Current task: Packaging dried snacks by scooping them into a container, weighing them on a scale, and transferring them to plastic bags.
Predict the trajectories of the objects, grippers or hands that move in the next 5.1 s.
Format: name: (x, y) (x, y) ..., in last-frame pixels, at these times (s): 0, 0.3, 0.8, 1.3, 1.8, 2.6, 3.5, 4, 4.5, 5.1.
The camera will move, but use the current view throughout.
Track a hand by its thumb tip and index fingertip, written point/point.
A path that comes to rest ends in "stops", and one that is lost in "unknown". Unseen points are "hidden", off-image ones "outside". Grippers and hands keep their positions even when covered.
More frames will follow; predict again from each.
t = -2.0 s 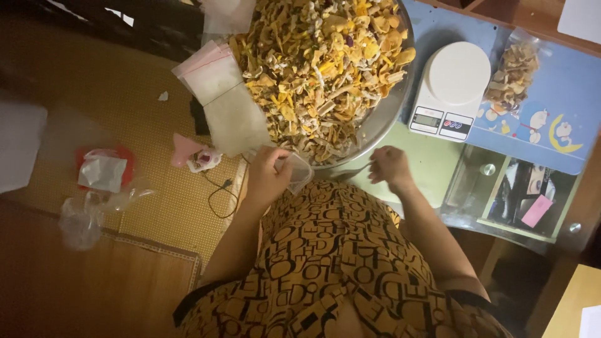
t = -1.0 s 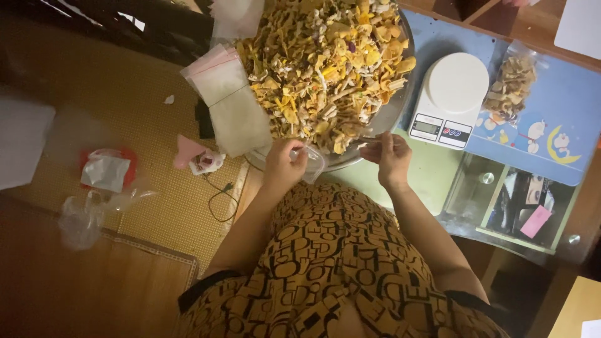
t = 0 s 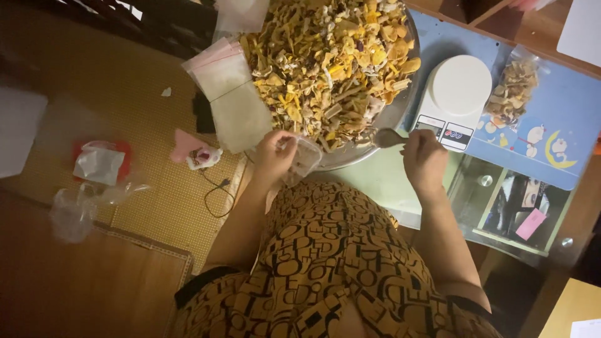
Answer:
metal spoon: (398, 140) (395, 142) (375, 139) (367, 131) (374, 132) (384, 153) (369, 137) (380, 132) (328, 151) (413, 118)
small clear zip bag: (302, 159) (300, 161) (303, 166) (310, 164) (320, 160) (300, 164) (306, 165) (314, 161) (317, 163) (300, 162)
left hand: (296, 141)/(297, 137) (291, 146)/(292, 144) (293, 150)/(296, 149) (301, 151)/(302, 147) (313, 145)/(314, 142) (291, 148)/(292, 145) (296, 152)/(297, 148) (305, 148)/(306, 144) (308, 145)/(309, 144) (290, 148)/(290, 146)
right hand: (415, 136)/(411, 140) (413, 134)/(409, 141) (395, 127)/(388, 135) (392, 126)/(386, 130) (410, 125)/(399, 131) (404, 143)/(398, 151) (385, 129)/(379, 134) (405, 123)/(397, 127) (331, 147)/(330, 146) (425, 121)/(421, 120)

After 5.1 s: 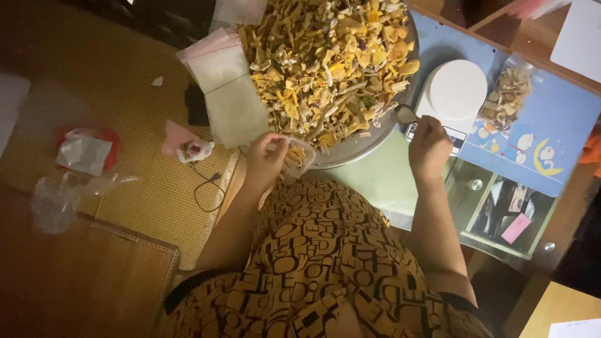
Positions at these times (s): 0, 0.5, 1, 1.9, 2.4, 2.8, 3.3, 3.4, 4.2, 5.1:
metal spoon: (411, 117) (383, 124) (378, 125) (336, 155) (399, 117) (388, 121) (379, 123) (376, 125) (382, 125) (398, 122)
small clear zip bag: (297, 158) (302, 157) (309, 158) (314, 160) (298, 163) (302, 165) (305, 163) (306, 163) (312, 159) (301, 157)
left hand: (288, 143)/(288, 141) (291, 143)/(293, 142) (297, 145)/(298, 140) (308, 139)/(307, 138) (285, 147)/(286, 147) (290, 149)/(291, 145) (294, 149)/(296, 146) (295, 148)/(296, 144) (304, 146)/(304, 141) (286, 138)/(290, 137)
right hand: (423, 121)/(418, 120) (397, 124)/(392, 125) (403, 126)/(393, 127) (347, 165)/(346, 162) (407, 123)/(406, 122) (400, 127)/(395, 127) (396, 126)/(391, 126) (395, 127)/(391, 128) (411, 128)/(400, 129) (407, 126)/(402, 129)

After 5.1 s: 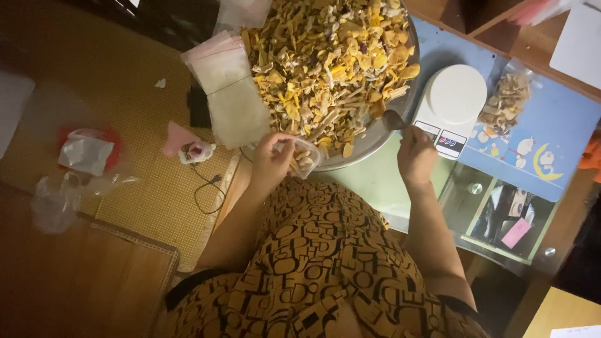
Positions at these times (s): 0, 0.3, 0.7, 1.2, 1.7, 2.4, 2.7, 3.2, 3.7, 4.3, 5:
metal spoon: (400, 125) (379, 131) (373, 127) (378, 130) (323, 152) (370, 135) stops
small clear zip bag: (303, 159) (305, 159) (306, 158) (309, 158) (309, 159) (313, 167) (352, 165) (463, 91) (455, 98) stops
left hand: (289, 140)/(293, 139) (298, 146)/(299, 141) (296, 145)/(297, 140) (298, 145)/(301, 139) (299, 141)/(300, 138) (302, 151)/(305, 146) (352, 153)/(363, 149) (340, 160)/(339, 147) (315, 172)/(314, 163) stops
right hand: (408, 129)/(404, 132) (388, 133)/(385, 137) (391, 132)/(386, 132) (404, 131)/(394, 133) (332, 163)/(333, 163) (369, 156)/(375, 151) (355, 173)/(364, 141) (480, 110)/(478, 106) (455, 135)/(459, 128) (441, 165)/(442, 159) (448, 133)/(447, 131)

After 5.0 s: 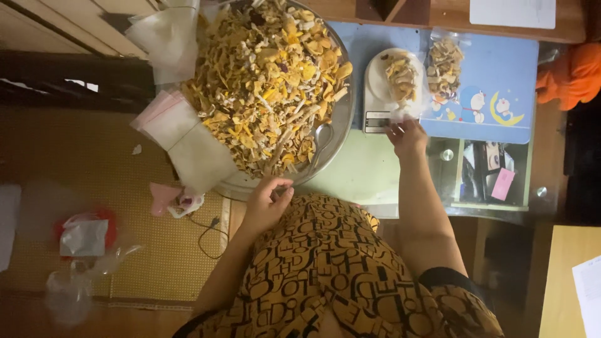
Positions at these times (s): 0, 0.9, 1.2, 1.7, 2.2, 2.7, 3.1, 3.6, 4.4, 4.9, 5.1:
metal spoon: (319, 146) (319, 146) (319, 146) (324, 142) (328, 129) (340, 115) (335, 123) (337, 131) (315, 140) (308, 145) (308, 145)
small clear zip bag: (402, 82) (273, 177) (267, 198) (269, 198) (275, 196) (277, 191) (280, 189) (281, 187) (277, 183) (292, 177) (311, 155)
left hand: (291, 190)/(291, 182) (283, 183)/(260, 161) (255, 195)/(255, 178) (256, 193)/(257, 183) (265, 186)/(266, 177) (266, 185)/(267, 175) (269, 183)/(267, 173) (273, 183)/(270, 170) (270, 175)/(268, 165) (284, 167)/(292, 154) (322, 154)/(329, 134)
right hand: (409, 116)/(408, 115) (293, 179)/(292, 175) (309, 169)/(305, 165) (324, 162)/(323, 161) (336, 125)/(337, 119) (361, 123)/(357, 116) (357, 132)/(353, 128) (363, 132)/(359, 126) (359, 142)/(349, 137) (330, 157)/(328, 143) (330, 165)/(327, 148)

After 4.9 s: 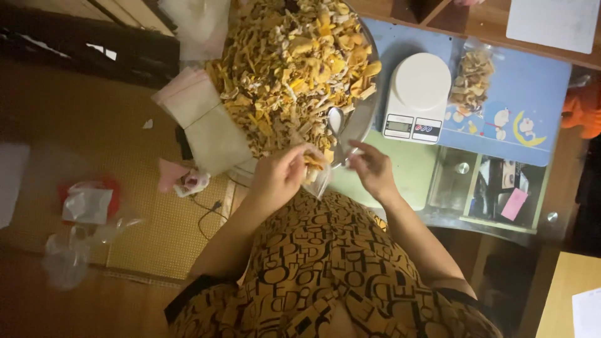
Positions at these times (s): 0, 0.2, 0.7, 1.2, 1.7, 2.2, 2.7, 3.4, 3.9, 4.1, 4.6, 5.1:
small clear zip bag: (315, 169) (336, 150) (434, 87) (424, 88) (420, 88) (420, 88) (430, 98) (331, 170) (326, 170) (327, 179) (323, 195) (322, 195)
left hand: (303, 159)/(312, 147) (343, 151)/(352, 132) (317, 184)/(319, 164) (301, 186)/(300, 172) (302, 191)/(303, 176) (297, 189)/(295, 175) (300, 188)/(298, 173) (310, 176)/(311, 164) (317, 193)/(312, 144) (310, 179)/(314, 164) (308, 188)/(313, 170) (304, 187)/(312, 177)
right hand: (347, 155)/(347, 140) (347, 163)/(347, 145) (448, 103)/(451, 88) (435, 130)/(432, 124) (352, 190)/(362, 180) (408, 130)/(410, 137) (454, 92)/(454, 96) (373, 154)/(374, 153) (352, 168)/(349, 166) (356, 176)/(351, 174) (358, 178)/(357, 173) (349, 182)/(346, 177)

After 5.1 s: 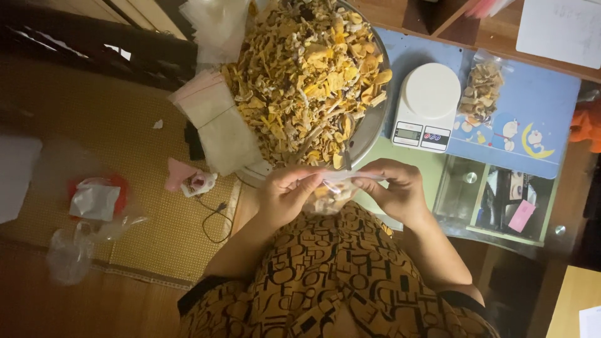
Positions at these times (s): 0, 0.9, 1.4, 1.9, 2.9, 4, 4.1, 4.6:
small clear zip bag: (332, 191) (336, 199) (332, 193) (332, 193) (328, 189) (332, 188) (332, 181) (311, 143)
left hand: (315, 182)/(323, 172) (332, 194)/(334, 191) (321, 186)/(325, 182) (323, 183)/(325, 177) (320, 175)/(320, 173) (333, 175)/(329, 177) (319, 160)/(322, 164) (328, 153)/(326, 159)
right hand: (359, 179)/(356, 174) (347, 190)/(346, 193) (353, 187)/(356, 185) (347, 183)/(348, 183) (356, 179)/(357, 175) (345, 179)/(343, 175) (348, 179)/(340, 170) (319, 178)/(339, 147)

